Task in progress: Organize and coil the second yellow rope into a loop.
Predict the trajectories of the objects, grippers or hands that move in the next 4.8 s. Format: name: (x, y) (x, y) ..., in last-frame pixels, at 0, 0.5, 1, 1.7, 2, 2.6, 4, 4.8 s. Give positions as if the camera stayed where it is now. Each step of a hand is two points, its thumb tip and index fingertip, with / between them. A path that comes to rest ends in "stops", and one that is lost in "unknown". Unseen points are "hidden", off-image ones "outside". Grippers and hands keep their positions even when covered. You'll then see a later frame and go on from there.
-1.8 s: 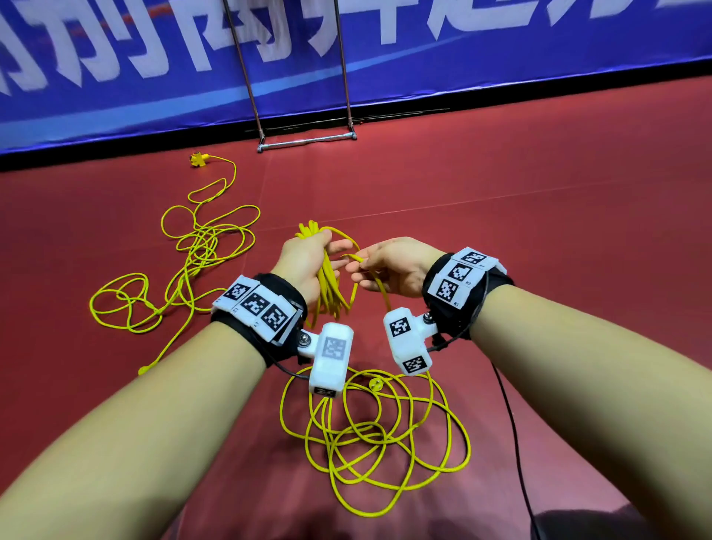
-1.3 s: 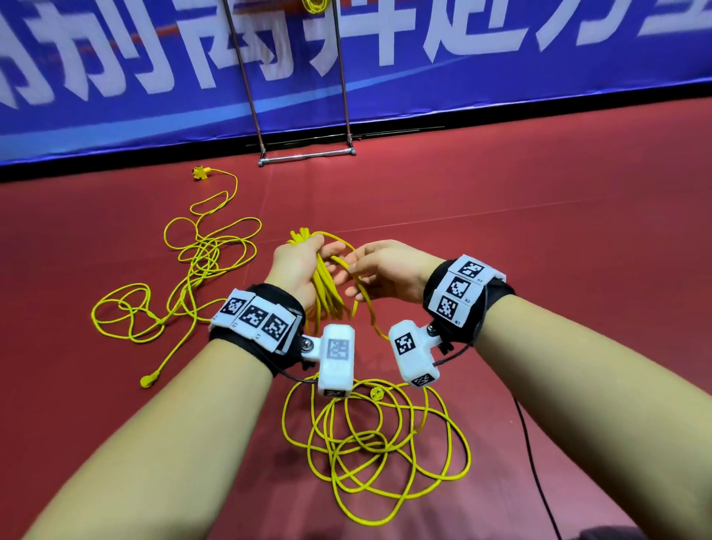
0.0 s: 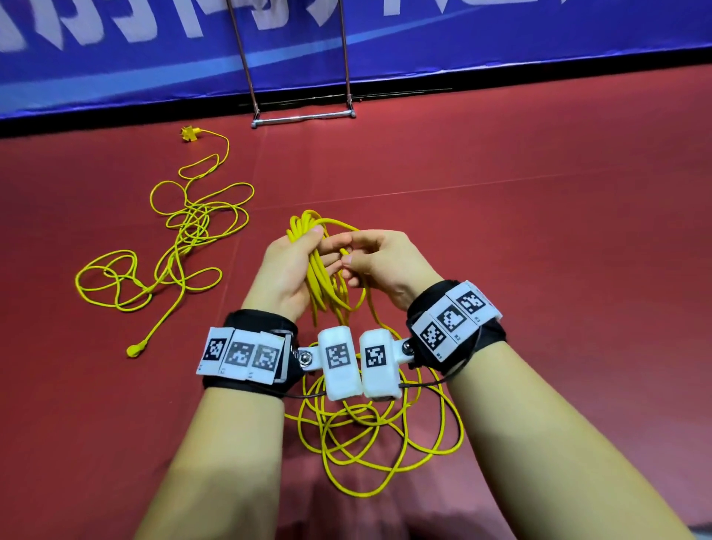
yellow rope: (318, 274) (302, 272) (333, 292) (347, 293) (327, 296) (279, 275) (299, 278) (314, 288)
left hand: (320, 229)/(327, 231) (307, 227)/(314, 231) (346, 248)/(357, 258) (356, 254)/(367, 265) (342, 255)/(340, 260) (256, 223)/(255, 230) (308, 227)/(312, 233) (319, 240)/(326, 243)
right hand: (347, 261)/(339, 245) (349, 249)/(343, 250) (365, 256)/(351, 241) (359, 245)/(361, 237) (356, 265)/(357, 255) (344, 325)/(348, 323) (386, 279)/(370, 263) (342, 274)/(345, 274)

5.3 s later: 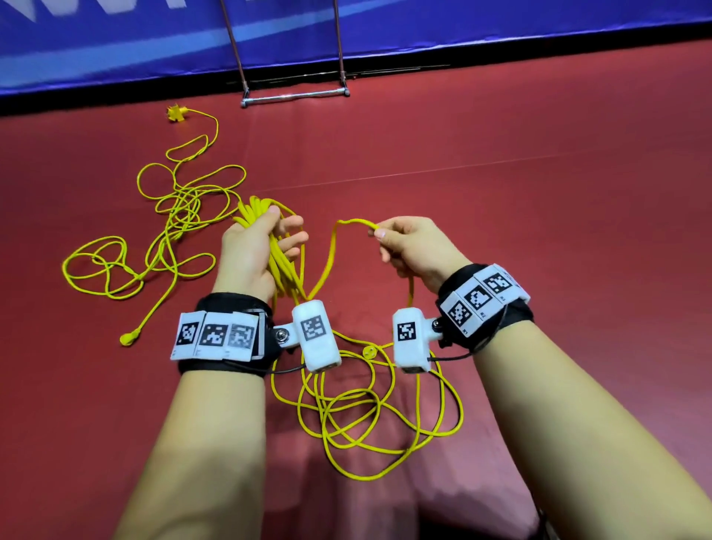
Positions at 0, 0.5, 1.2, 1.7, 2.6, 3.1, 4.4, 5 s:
yellow rope: (279, 264) (318, 272) (328, 276) (329, 279) (279, 265) (256, 264) (329, 275) (317, 271)
left hand: (275, 208)/(279, 213) (329, 220)/(333, 234) (342, 227)/(347, 242) (342, 229)/(347, 241) (252, 223)/(245, 228) (232, 204)/(227, 211) (336, 229)/(343, 229) (322, 224)/(329, 227)
right hand: (379, 233)/(373, 238) (370, 237)/(360, 227) (357, 237)/(348, 229) (350, 258)/(338, 242) (364, 309)/(359, 304) (395, 297)/(417, 308) (354, 273)/(339, 255) (340, 282)/(343, 248)

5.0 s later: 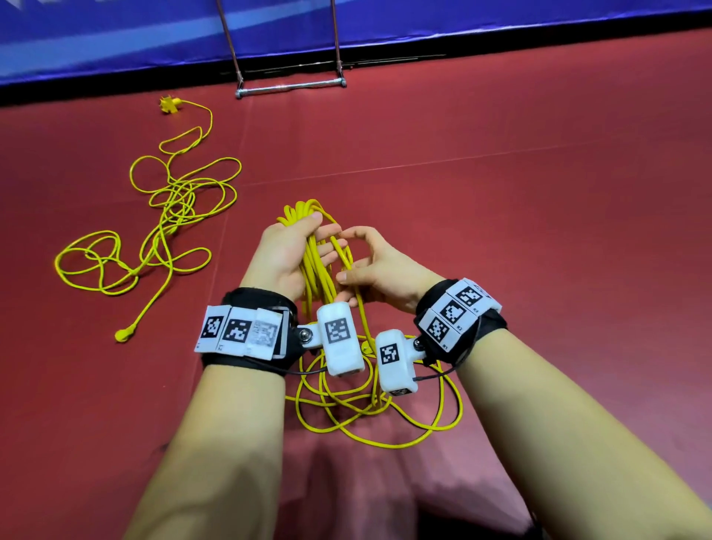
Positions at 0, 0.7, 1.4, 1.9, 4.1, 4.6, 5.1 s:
yellow rope: (315, 265) (285, 261) (328, 273) (332, 274) (264, 253) (301, 265) (334, 294)
left hand: (320, 217)/(327, 220) (283, 207)/(284, 214) (341, 228)/(343, 238) (341, 224)/(351, 240) (209, 192)/(221, 208) (294, 197)/(286, 211) (346, 235)/(346, 249)
right hand: (338, 277)/(342, 241) (388, 233)/(382, 232) (363, 236)/(356, 225) (367, 236)/(355, 212) (386, 316)/(401, 325) (393, 280)/(406, 288) (375, 258)/(374, 239)

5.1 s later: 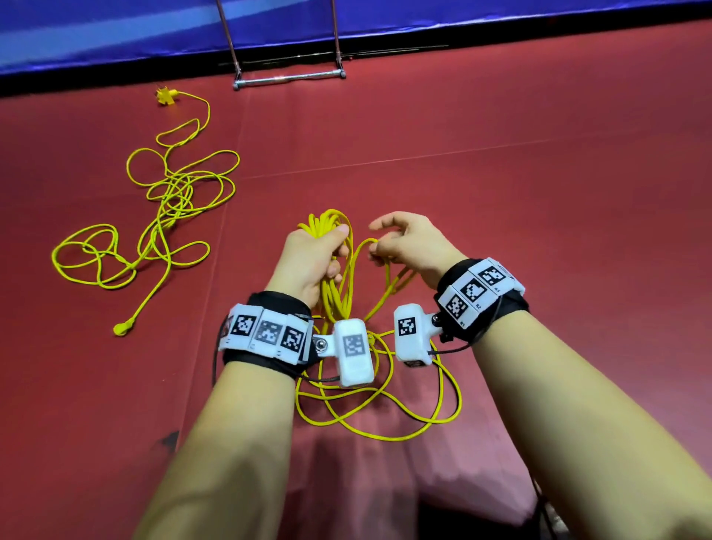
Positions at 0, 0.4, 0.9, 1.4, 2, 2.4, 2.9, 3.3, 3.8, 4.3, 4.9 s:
yellow rope: (333, 287) (338, 292) (297, 278) (297, 266) (298, 282) (322, 284) (333, 289) (331, 284) (338, 284) (331, 283) (299, 266)
left hand: (345, 228)/(345, 242) (342, 244)/(343, 253) (287, 238)/(289, 238) (291, 222)/(291, 224) (305, 240)/(300, 243) (330, 236)/(319, 243) (350, 231)/(349, 248) (335, 227)/(341, 244) (355, 242)/(346, 249) (338, 244)/(334, 249) (283, 221)/(280, 226)
right hand: (374, 251)/(373, 232) (356, 283)/(339, 238) (350, 270)/(378, 286) (388, 286)/(380, 282) (428, 230)/(422, 228) (421, 232)/(409, 211) (375, 233)/(360, 228) (351, 256)/(345, 251) (390, 236)/(381, 232) (372, 260)/(365, 241) (346, 294)/(348, 283)

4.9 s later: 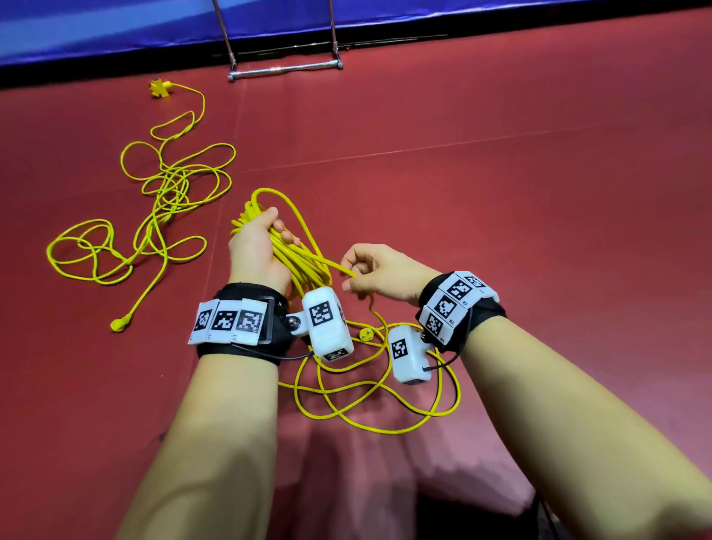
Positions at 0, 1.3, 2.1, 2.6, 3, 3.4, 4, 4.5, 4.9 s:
yellow rope: (296, 259) (312, 266) (331, 268) (330, 267) (332, 267) (309, 258) (255, 237) (239, 241) (245, 240)
left hand: (279, 214)/(276, 219) (321, 217)/(317, 226) (340, 217)/(340, 239) (339, 222)/(346, 237) (342, 219)/(347, 226) (300, 217)/(301, 225) (229, 193)/(220, 201) (207, 199)/(193, 214) (233, 193)/(233, 200)
right hand: (344, 288)/(346, 277) (376, 237)/(370, 235) (358, 227)/(357, 222) (355, 244)/(343, 219) (345, 230)/(330, 223) (337, 260)/(338, 254) (382, 307)/(380, 312) (395, 316)/(401, 330) (409, 290)/(426, 291)

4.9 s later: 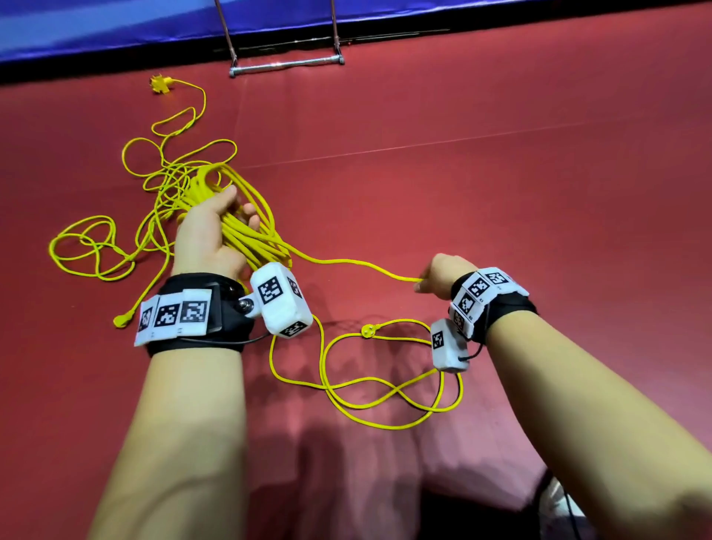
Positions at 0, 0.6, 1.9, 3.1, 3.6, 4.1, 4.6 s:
yellow rope: (247, 236) (301, 246) (319, 254) (330, 256) (355, 235) (359, 234) (318, 242)
left hand: (235, 188)/(236, 195) (307, 198)/(300, 208) (324, 215)/(327, 226) (355, 230)/(345, 233) (368, 261)/(364, 247) (360, 265)/(357, 255) (327, 225)/(319, 222)
right hand: (411, 286)/(429, 287) (383, 227)/(375, 209) (346, 255)/(335, 236) (359, 246)/(358, 175) (367, 242)/(366, 219) (394, 234)/(404, 214) (348, 237)/(363, 185)

